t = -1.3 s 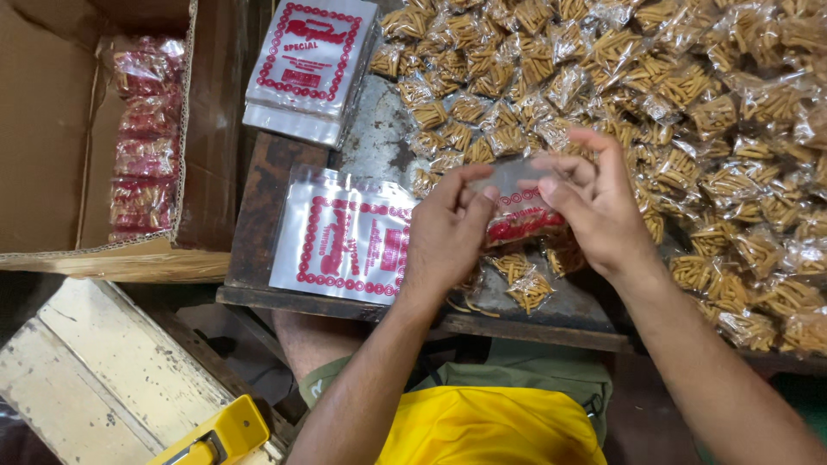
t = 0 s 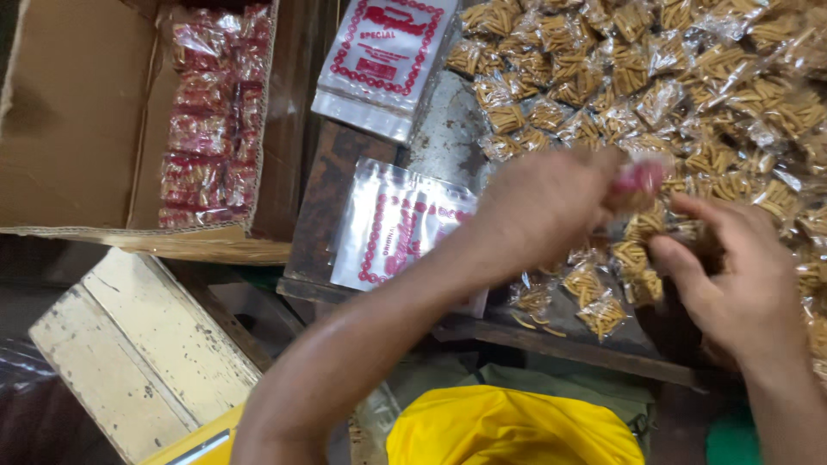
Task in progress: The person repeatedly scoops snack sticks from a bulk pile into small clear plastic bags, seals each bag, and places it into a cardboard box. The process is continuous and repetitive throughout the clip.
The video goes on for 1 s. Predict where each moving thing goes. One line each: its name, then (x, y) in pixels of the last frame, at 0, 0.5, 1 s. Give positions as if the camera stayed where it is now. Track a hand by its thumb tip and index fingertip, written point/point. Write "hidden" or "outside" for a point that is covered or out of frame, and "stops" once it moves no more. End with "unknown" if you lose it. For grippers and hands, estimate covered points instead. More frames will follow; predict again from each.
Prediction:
red-printed plastic bag of snack sticks: (636, 181) (108, 26) (187, 93)
left hand: (612, 216)/(607, 181) (116, 13)/(128, 20) (176, 105)/(191, 91)
right hand: (659, 252)/(677, 212) (600, 328)/(600, 323) (625, 336)/(627, 333)

